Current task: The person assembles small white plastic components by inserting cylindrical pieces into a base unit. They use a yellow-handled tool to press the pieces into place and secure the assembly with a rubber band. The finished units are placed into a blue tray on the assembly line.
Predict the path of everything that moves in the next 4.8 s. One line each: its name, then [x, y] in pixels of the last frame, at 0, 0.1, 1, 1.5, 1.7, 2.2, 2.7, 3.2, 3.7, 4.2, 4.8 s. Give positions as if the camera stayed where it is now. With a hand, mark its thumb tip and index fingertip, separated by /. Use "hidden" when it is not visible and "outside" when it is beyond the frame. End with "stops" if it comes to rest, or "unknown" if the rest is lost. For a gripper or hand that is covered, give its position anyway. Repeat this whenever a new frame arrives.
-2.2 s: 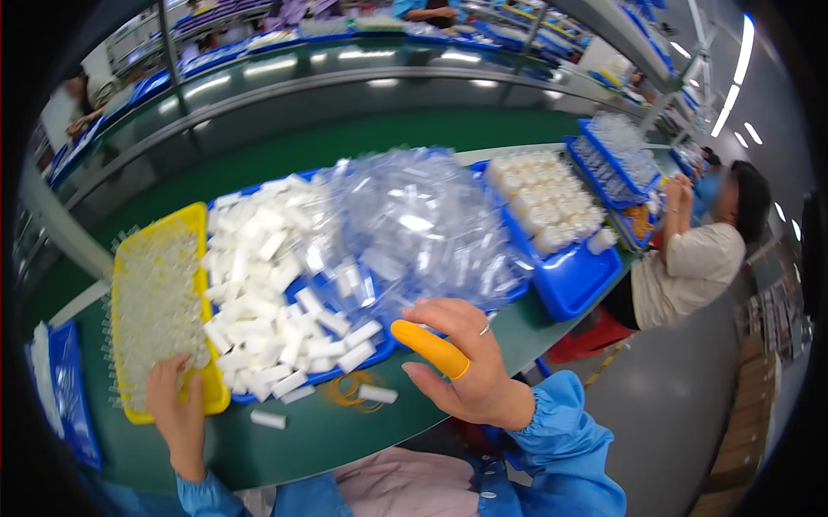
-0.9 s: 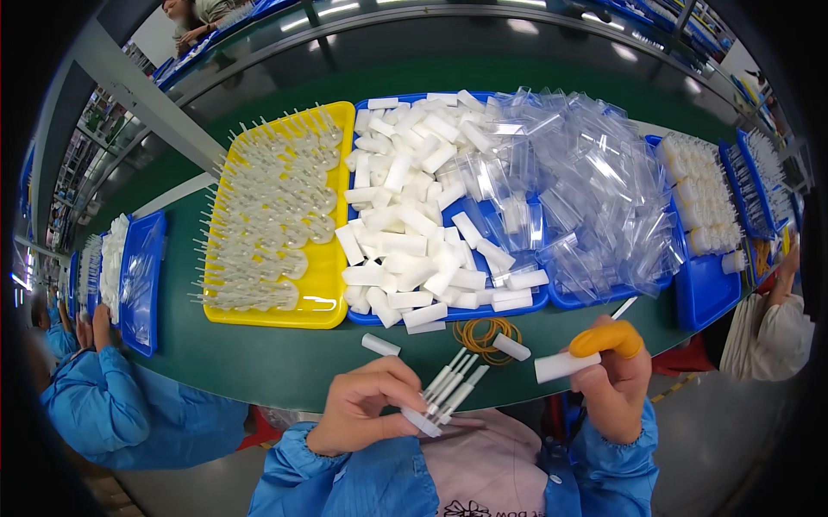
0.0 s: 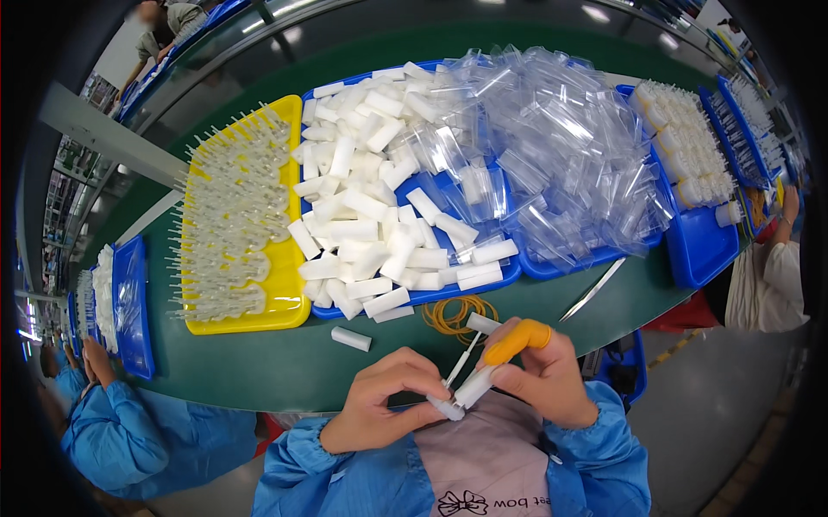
white plastic base with prongs: [452, 398] [453, 397] [458, 392] [457, 396] [457, 397] [455, 392] [415, 402] [300, 384] [276, 384] [335, 418] [391, 413]
white foam tube: [476, 384] [470, 392] [475, 388] [473, 397] [472, 399] [471, 394] [437, 399] hidden hidden hidden hidden
white foam tube: [484, 324] [484, 324] [511, 333] [513, 344] [511, 354] [469, 384] [425, 387] hidden hidden hidden hidden
white foam tube: [351, 339] [351, 339] [351, 339] [351, 339] [351, 339] [351, 339] [351, 339] [351, 339] [348, 356] [402, 357] [427, 360]
left hand: [440, 412]/[444, 391] [445, 411]/[444, 389] [439, 415]/[448, 395] [433, 423]/[451, 411] [428, 424]/[451, 414] [447, 412]/[455, 381] [403, 421]/[395, 387] [284, 398]/[277, 382] [253, 404]/[249, 378] [325, 442]/[317, 420] [374, 443]/[381, 433]
right hand: [491, 377]/[490, 359] [482, 385]/[482, 368] [531, 329]/[518, 316] [532, 327]/[518, 314] [528, 335]/[513, 328] [484, 382]/[478, 368] [450, 374]/[442, 347] [367, 366]/[360, 340] [360, 371]/[350, 349] [415, 356]/[406, 341] [437, 345]/[434, 337]

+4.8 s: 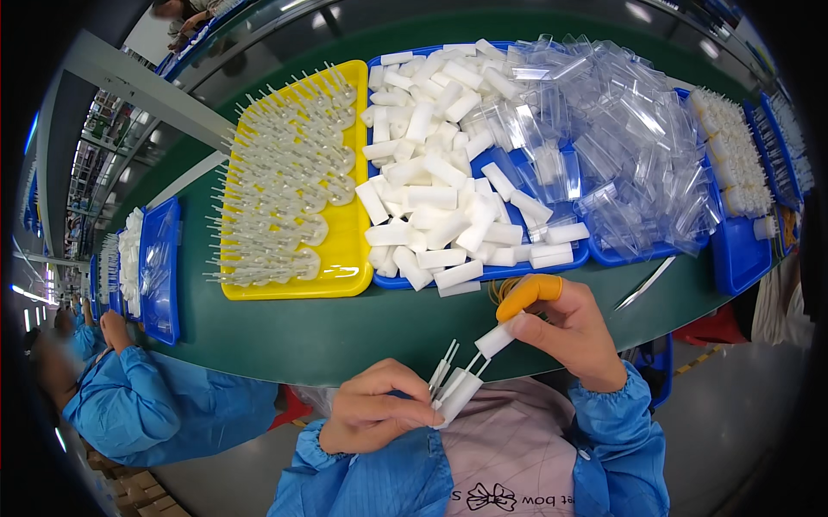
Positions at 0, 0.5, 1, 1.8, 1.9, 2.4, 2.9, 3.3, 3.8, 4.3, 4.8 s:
white plastic base with prongs: [450, 393] [455, 392] [459, 399] [500, 391] [498, 392] [498, 390] [479, 399] [505, 386] [525, 374] [538, 366] [448, 352]
white foam tube: [498, 337] [492, 358] [474, 393] hidden hidden hidden hidden hidden hidden hidden hidden
white foam tube: [459, 288] [459, 288] [459, 288] [459, 288] [459, 288] [459, 288] [459, 288] [441, 317] [606, 325] [665, 366] [641, 372]
left hand: [427, 425]/[438, 414] [430, 427]/[448, 417] [429, 399]/[421, 359] [467, 347]/[490, 302] [475, 347]/[497, 300] [454, 389]/[447, 356] [474, 429]/[464, 370] [450, 433]/[457, 410] [475, 326]/[475, 310] [533, 379]/[541, 355] [431, 368]/[447, 352]
right hand: [511, 321]/[505, 314] [502, 339]/[496, 330] [483, 399]/[477, 379] [524, 397]/[525, 372] [522, 397]/[523, 373] [519, 396]/[523, 370] [507, 363]/[500, 336] [455, 334]/[463, 310] [612, 338]/[612, 306] [659, 380]/[668, 346] [642, 381]/[644, 353]

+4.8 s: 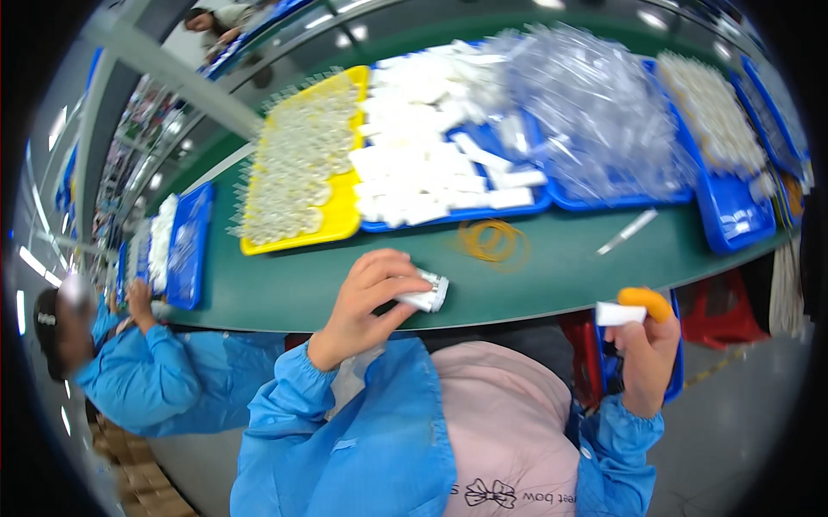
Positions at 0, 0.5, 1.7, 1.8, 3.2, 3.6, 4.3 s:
white plastic base with prongs: [424, 291] [415, 279] [452, 314] [451, 315] [458, 299] [473, 320] [472, 318]
white foam tube: [620, 314] [530, 285] [442, 278] [438, 279] [450, 269] [465, 292] [460, 287]
white foam tube: [520, 180] [520, 180] [520, 180] [520, 180] [534, 197] [504, 246] [494, 258]
left hand: [411, 308]/[421, 287] [436, 296]/[426, 270] [436, 342]/[440, 308] [437, 341]/[439, 303] [437, 325]/[444, 313] [443, 349]/[456, 340] [459, 346]/[453, 331]
right hand: [624, 327]/[623, 296] [557, 303]/[553, 283] [486, 294]/[489, 278] [482, 301]/[485, 284] [544, 213]/[534, 171] [527, 256]/[504, 199] [514, 265]/[489, 233]

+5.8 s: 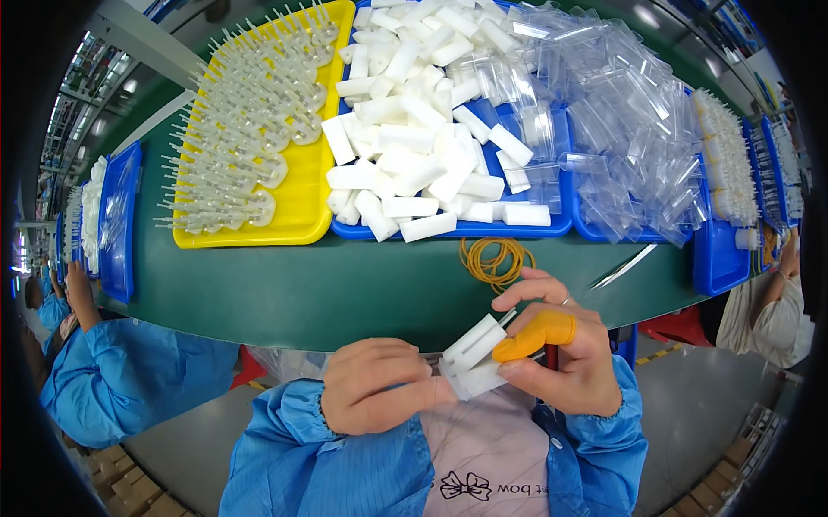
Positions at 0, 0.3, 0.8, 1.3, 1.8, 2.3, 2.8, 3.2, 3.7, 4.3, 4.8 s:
white plastic base with prongs: [470, 364] [468, 347] [456, 336] [438, 314] [450, 328] [452, 333] [455, 336] [458, 338] [465, 343] [468, 342] [466, 315]
left hand: [433, 394]/[443, 377] [456, 400]/[440, 323] [453, 370]/[441, 296] [420, 335]/[424, 266] [431, 351]/[434, 284] [430, 358]/[439, 295] unknown
right hand: [498, 372]/[503, 352] [498, 362]/[507, 335] [475, 363]/[492, 334] [540, 189]/[532, 162] [544, 337]/[579, 282] [528, 336]/[551, 280] [547, 314]/[568, 267] [520, 339]/[560, 287] [528, 344]/[559, 290] [522, 344]/[552, 295] [536, 327]/[560, 276]

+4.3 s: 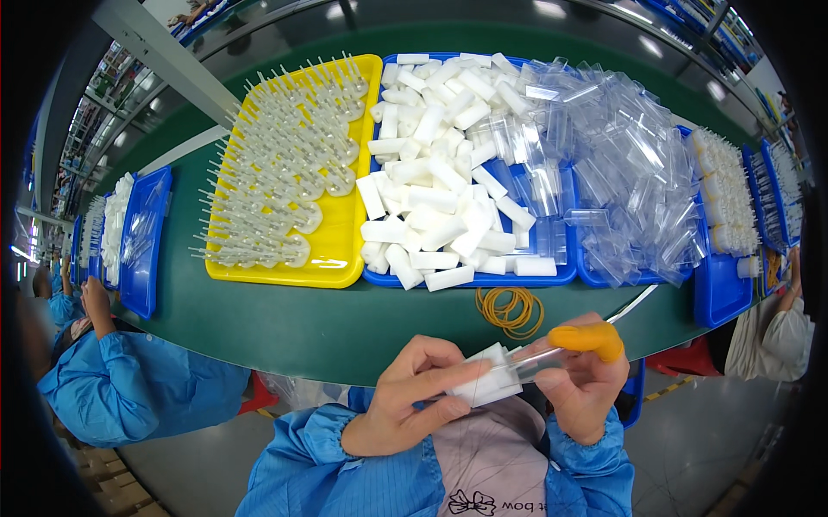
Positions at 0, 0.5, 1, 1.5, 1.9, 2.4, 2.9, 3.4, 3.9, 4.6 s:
white plastic base with prongs: [481, 377] [480, 354] [470, 339] [489, 354] [491, 354] [480, 337] [489, 349] [493, 359] [506, 374] [498, 342]
clear plastic sleeve: [534, 361] [537, 345] [530, 345] [510, 362] [504, 370] [494, 353] [506, 365] [510, 375] hidden hidden
clear plastic sleeve: hidden hidden hidden [587, 216] [587, 216] [593, 217] [582, 309] [564, 334] [565, 356] [547, 345]
left hand: [469, 411]/[475, 358] [454, 374]/[457, 329] [446, 363]/[440, 315] [468, 387]/[462, 341] [471, 385]/[464, 341] [457, 370]/[446, 326] [471, 387]/[458, 344] [477, 397]/[474, 339] [485, 411]/[503, 371] [469, 358]/[473, 315]
right hand: [528, 378]/[555, 336] [540, 364]/[563, 320] [543, 350]/[558, 322] [542, 353]/[548, 338] [530, 366]/[537, 348] [583, 251]/[592, 226] [594, 315]/[606, 278] [576, 341]/[588, 300] [574, 366]/[591, 319] [563, 353]/[584, 315]

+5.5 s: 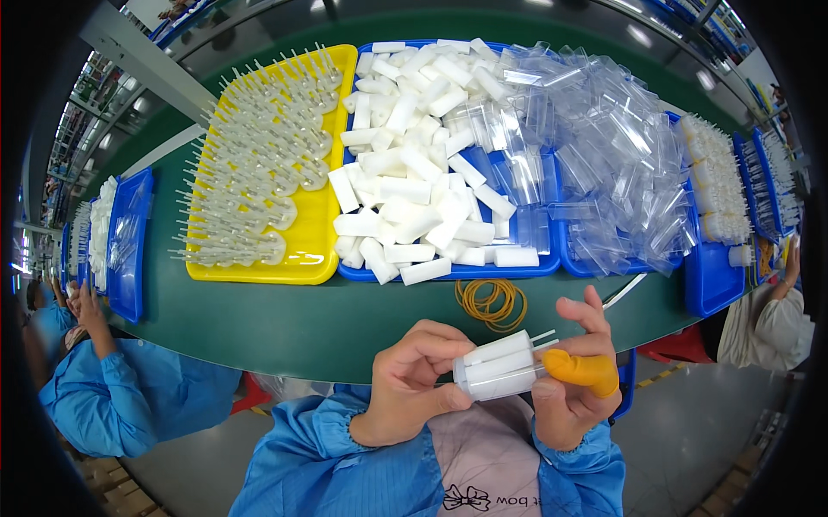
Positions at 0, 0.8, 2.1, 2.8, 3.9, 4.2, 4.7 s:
white plastic base with prongs: [492, 368] [467, 331] [477, 346] [486, 349] [494, 333] [472, 327] [486, 347]
clear plastic sleeve: [505, 380] [481, 347] [493, 365] hidden hidden hidden hidden
clear plastic sleeve: [573, 211] [573, 211] [565, 319] [546, 338] [559, 326] [530, 324] [514, 344]
left hand: [466, 403]/[466, 351] [439, 357]/[437, 314] [460, 385]/[438, 323] [478, 387]/[477, 334] [477, 367]/[467, 315] [452, 364]/[447, 308] [463, 378]/[461, 324]
right hand: [527, 375]/[542, 365] [579, 235]/[601, 195] [585, 327]/[596, 284] [573, 315]/[577, 308] [560, 322]/[576, 299] [551, 324]/[561, 292] [537, 352]/[549, 333]

